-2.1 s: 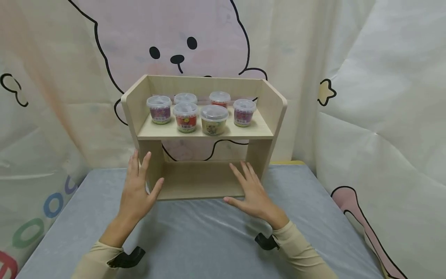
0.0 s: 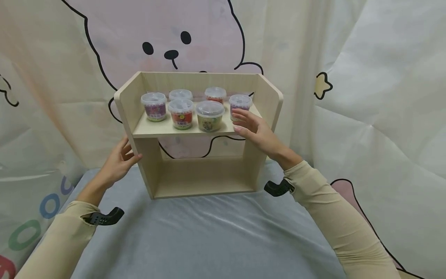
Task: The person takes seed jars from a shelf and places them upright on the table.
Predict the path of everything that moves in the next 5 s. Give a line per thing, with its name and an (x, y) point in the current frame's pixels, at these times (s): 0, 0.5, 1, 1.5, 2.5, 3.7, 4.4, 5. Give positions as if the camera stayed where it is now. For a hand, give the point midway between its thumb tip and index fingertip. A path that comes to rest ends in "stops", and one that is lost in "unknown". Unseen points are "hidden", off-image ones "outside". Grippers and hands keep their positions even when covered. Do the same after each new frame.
wide seed jar with yellow label: (210, 115) (210, 115) (210, 116) (214, 112) (192, 156) (154, 197) (152, 203) (152, 204)
right hand: (236, 118) (221, 107) (213, 107) (219, 104) (196, 150) (157, 194) (154, 201) (163, 192)

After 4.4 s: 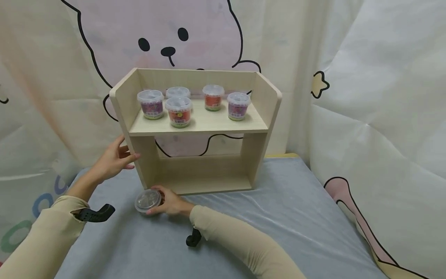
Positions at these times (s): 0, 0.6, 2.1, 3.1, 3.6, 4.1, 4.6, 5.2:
right hand: (151, 201) (160, 191) (204, 155) (243, 120) (239, 117) (218, 109) (195, 106) (184, 103)

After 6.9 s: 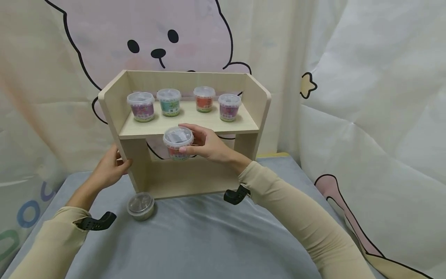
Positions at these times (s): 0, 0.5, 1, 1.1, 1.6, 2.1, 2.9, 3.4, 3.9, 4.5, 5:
seed jar with red label: (178, 143) (177, 164) (176, 173) (176, 173) (177, 175) (174, 180) (168, 197) (166, 201) stops
right hand: (183, 136) (181, 160) (180, 171) (180, 171) (181, 172) (178, 177) (171, 194) (170, 199) (168, 201) (174, 190) (179, 177)

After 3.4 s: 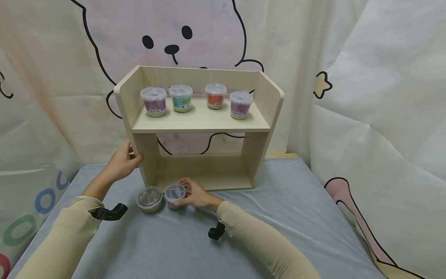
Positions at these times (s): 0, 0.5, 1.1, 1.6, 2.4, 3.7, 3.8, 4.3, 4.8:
seed jar with purple label: (155, 102) (155, 102) (155, 102) (155, 102) (155, 102) (152, 103) (151, 103) (146, 105) (146, 108)
right hand: (178, 194) (176, 196) (183, 186) (188, 173) (179, 124) (160, 95) (160, 96) (153, 97) (150, 99)

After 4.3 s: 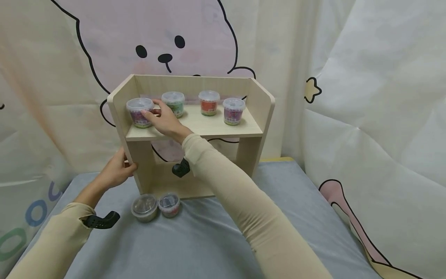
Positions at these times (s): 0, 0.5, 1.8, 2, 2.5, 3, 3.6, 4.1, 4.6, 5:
seed jar with purple label: (140, 112) (140, 115) (161, 125) (164, 129) (174, 142) (184, 153) (190, 167) (194, 176) (194, 186) (193, 193)
right hand: (147, 104) (144, 106) (166, 118) (169, 122) (178, 135) (189, 147) (196, 163) (200, 173) (199, 184) (198, 191)

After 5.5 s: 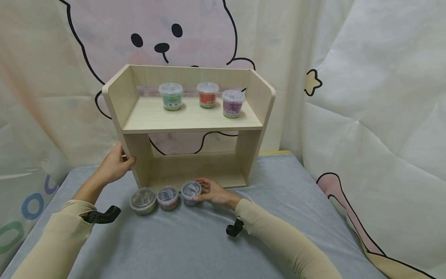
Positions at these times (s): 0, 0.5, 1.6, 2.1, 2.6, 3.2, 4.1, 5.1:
right hand: (196, 191) (193, 192) (201, 183) (209, 168) (217, 155) (233, 130) (248, 99) (239, 95)

